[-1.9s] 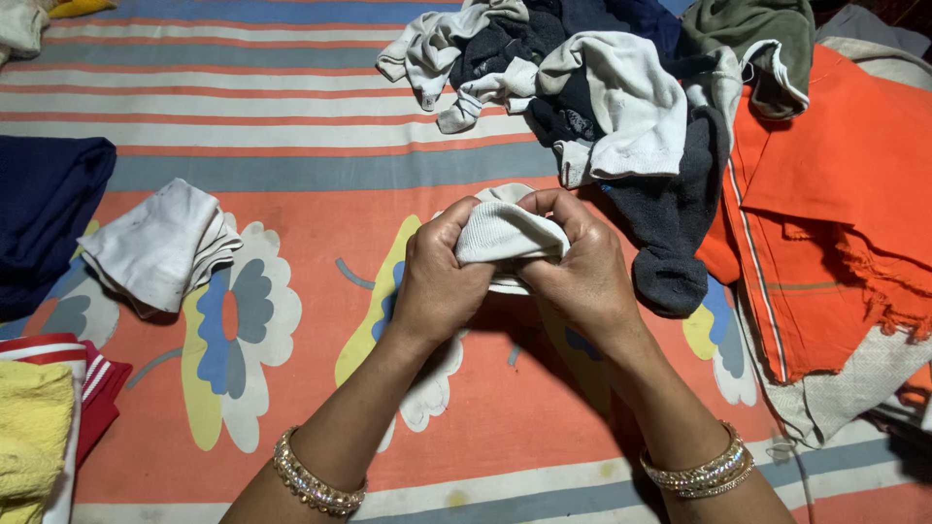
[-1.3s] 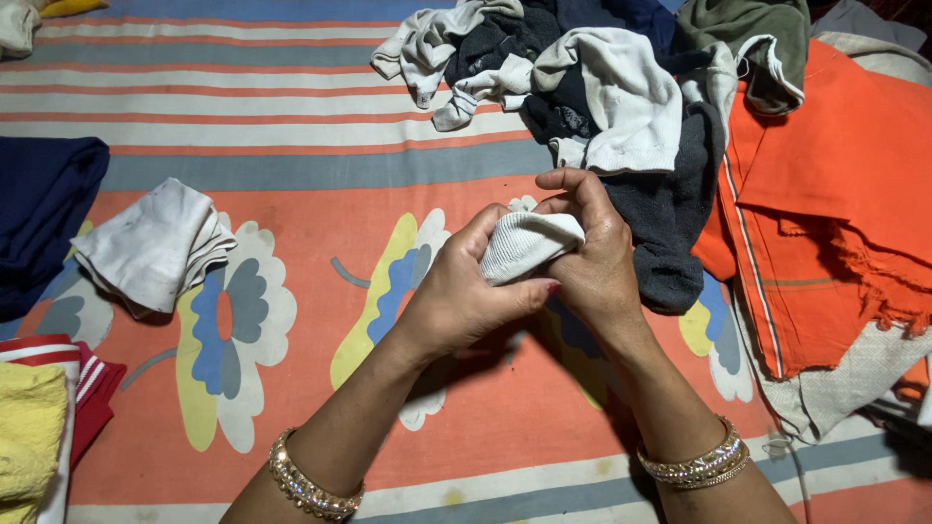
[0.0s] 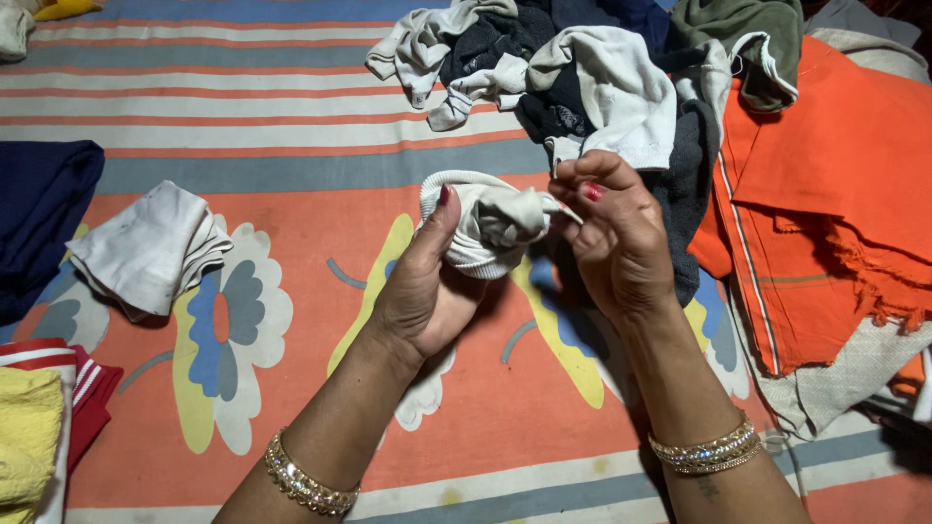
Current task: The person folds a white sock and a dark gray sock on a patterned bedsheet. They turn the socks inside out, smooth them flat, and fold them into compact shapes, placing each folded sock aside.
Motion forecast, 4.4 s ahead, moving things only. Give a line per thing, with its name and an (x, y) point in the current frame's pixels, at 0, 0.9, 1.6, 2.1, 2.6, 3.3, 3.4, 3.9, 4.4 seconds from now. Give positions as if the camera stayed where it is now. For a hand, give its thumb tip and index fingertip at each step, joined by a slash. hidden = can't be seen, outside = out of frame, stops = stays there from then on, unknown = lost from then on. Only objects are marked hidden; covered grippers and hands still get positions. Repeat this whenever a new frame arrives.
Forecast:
white ribbed sock: (488, 223) (502, 206) (434, 187) (463, 170) (469, 162) (428, 201) (435, 219) (473, 198) (488, 205)
left hand: (447, 186)/(491, 182) (387, 166)/(417, 170) (285, 140)/(305, 132) (363, 195)/(360, 142) (285, 136)/(344, 130) (306, 163)/(314, 143) (344, 196)/(323, 165) (338, 209)/(334, 168) (422, 233)/(360, 183)
right hand: (588, 192)/(584, 169) (649, 157)/(608, 135) (566, 215)/(580, 192) (610, 181)/(584, 166) (656, 163)/(629, 159) (575, 193)/(556, 204) (563, 209)/(549, 216) (619, 187)/(606, 187) (611, 184)/(604, 187)

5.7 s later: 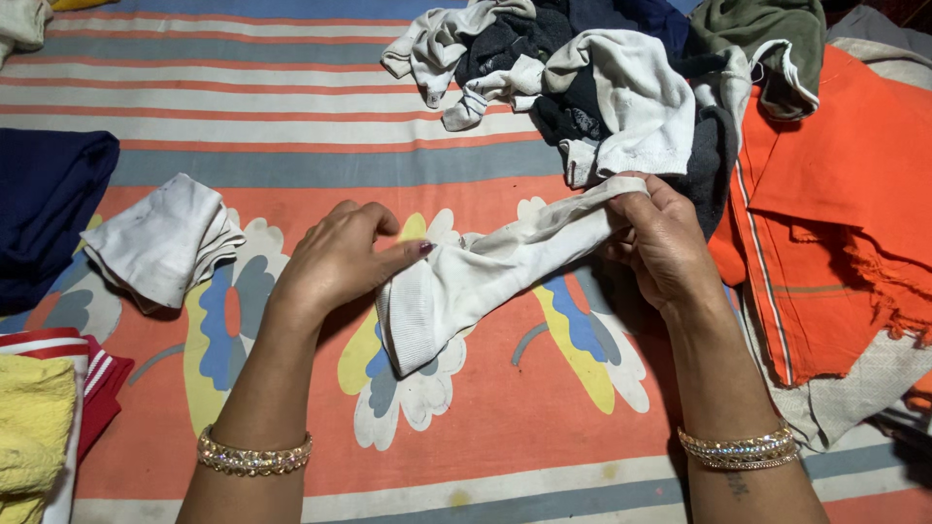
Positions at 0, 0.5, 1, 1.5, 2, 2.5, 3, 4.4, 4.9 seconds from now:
white ribbed sock: (498, 266) (498, 267) (430, 256) (387, 259) (370, 264) (482, 234) (483, 231) (522, 242) (523, 246)
left hand: (423, 248)/(387, 230) (408, 273)/(406, 246) (294, 215)/(287, 208) (523, 255)/(515, 191) (489, 217)/(495, 228) (480, 207)/(469, 189) (469, 209)/(472, 195) (519, 246)/(514, 226) (511, 245)/(503, 242)
right hand: (616, 197)/(603, 185) (613, 204)/(609, 181) (550, 230)/(549, 225) (528, 247)/(538, 197) (514, 250)/(518, 231) (526, 233)/(536, 219) (547, 219)/(539, 199) (537, 239)/(533, 203) (526, 250)/(526, 238)

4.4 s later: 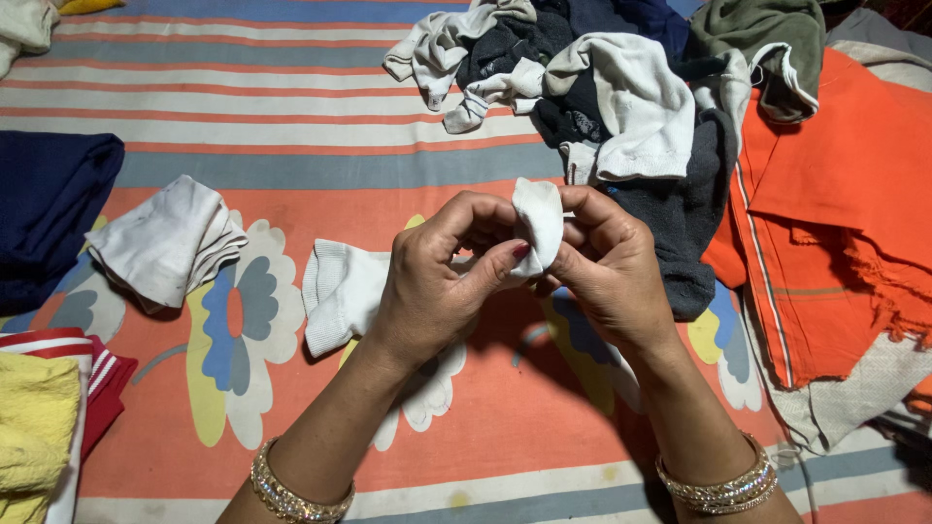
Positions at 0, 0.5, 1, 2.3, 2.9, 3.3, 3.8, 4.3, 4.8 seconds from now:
white ribbed sock: (527, 245) (528, 248) (496, 263) (521, 260) (531, 251) (459, 291) stops
white sock with small cuff logo: (638, 96) (638, 96) (638, 96) (638, 96) (638, 96) (638, 96) (638, 96) (626, 92) (579, 124)
dark gray sock with blue stripes: (681, 215) (681, 215) (681, 215) (681, 215) (681, 215) (681, 215) (681, 215) (684, 200) (682, 190)
left hand: (524, 249)/(519, 229) (516, 247)/(508, 245) (469, 206)/(472, 212) (527, 300)/(514, 252) (387, 275)/(406, 264) (360, 275)/(354, 247) (341, 207)/(326, 190) (436, 221)/(430, 196) (497, 274)/(499, 213)
right hand: (542, 242)/(538, 207) (531, 253)/(531, 241) (594, 214)/(591, 215) (603, 212)/(599, 204) (718, 154)/(707, 159) (580, 228)/(591, 227) (612, 218)/(617, 195) (651, 179)/(653, 155) (569, 212)/(579, 179)

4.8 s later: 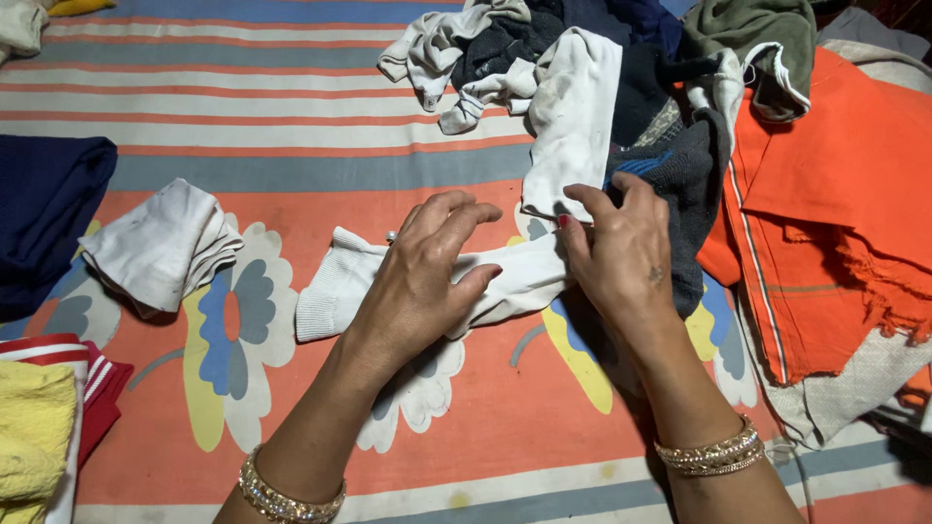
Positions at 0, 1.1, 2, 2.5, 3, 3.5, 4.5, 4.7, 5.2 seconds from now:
white sock with small cuff logo: (572, 124) (453, 202) (380, 200) (408, 194) (358, 251) (354, 247) (340, 233) (341, 232) (470, 245)
dark gray sock with blue stripes: (681, 182) (681, 182) (681, 182) (681, 182) (727, 190) (707, 167) stops
white sock with dark-edged cuff: hidden (576, 164) (485, 203) (499, 222) (485, 170) (452, 181) outside (849, 150) (849, 150)
left hand: (492, 274)/(493, 214) (393, 201)/(415, 181) (378, 197)/(382, 174) (463, 248)/(452, 251) (318, 175)/(340, 171) (340, 202)/(341, 177) (301, 199)/(290, 153) (307, 197)/(299, 155) (474, 326)/(517, 290)
right hand: (563, 212)/(573, 178) (546, 209)/(553, 184) (470, 315)/(433, 250) (539, 237)/(540, 181) (760, 163)/(759, 138) (684, 200)/(668, 164) (894, 184)/(904, 144) (801, 204)/(784, 164) (487, 354)/(478, 257)

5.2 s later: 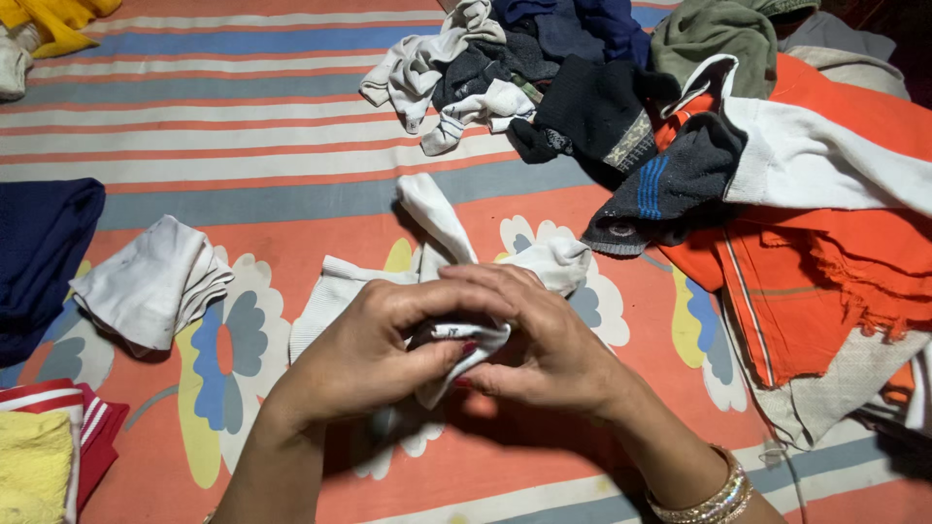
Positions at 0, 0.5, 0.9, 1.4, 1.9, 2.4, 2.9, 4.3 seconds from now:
white ribbed sock: (393, 279) (393, 279) (393, 279) (393, 279) (393, 279) (393, 279) (440, 322) (463, 303)
white sock with small cuff logo: (451, 269) (437, 294) (447, 308) (453, 311) (452, 311) (452, 311) (450, 313) (475, 289)
left hand: (459, 351)/(499, 313) (293, 244)/(275, 182) (330, 279)/(331, 238) (344, 294)/(321, 259) (355, 289)/(323, 274) (360, 299)/(338, 272) (353, 290)/(347, 258) (387, 287)/(360, 233)
right hand: (472, 379)/(458, 282) (582, 311)/(579, 287) (589, 256)/(581, 225) (580, 249)/(583, 231) (587, 224)/(581, 245) (562, 255)/(560, 263) (552, 284)/(557, 273) (594, 234)/(602, 199)

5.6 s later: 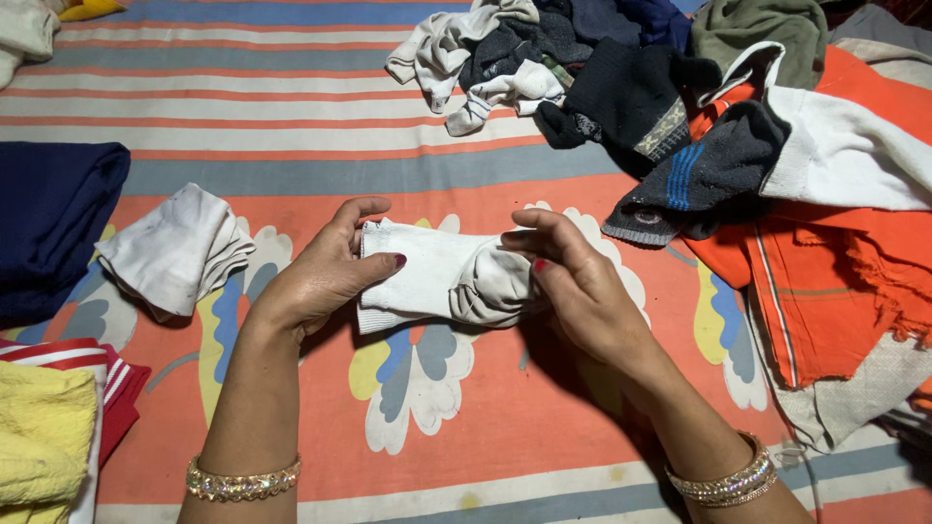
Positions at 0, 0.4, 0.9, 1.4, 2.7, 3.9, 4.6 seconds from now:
white ribbed sock: (444, 291) (447, 291) (491, 286) (518, 269) (473, 277) (354, 290) (260, 306)
white sock with small cuff logo: (449, 275) (454, 277) (499, 271) (518, 254) (469, 268) (353, 281) (258, 299)
left hand: (401, 261)/(388, 210) (404, 265)/(392, 211) (451, 291)/(439, 223) (522, 295)/(490, 218) (470, 282)/(441, 217) (341, 253)/(331, 178) (236, 288)/(234, 252)
right hand: (540, 265)/(515, 220) (507, 284)/(544, 220) (557, 253)/(558, 234) (562, 250)/(580, 228) (471, 362)/(482, 268) (512, 276)/(508, 242) (510, 281)/(503, 256)

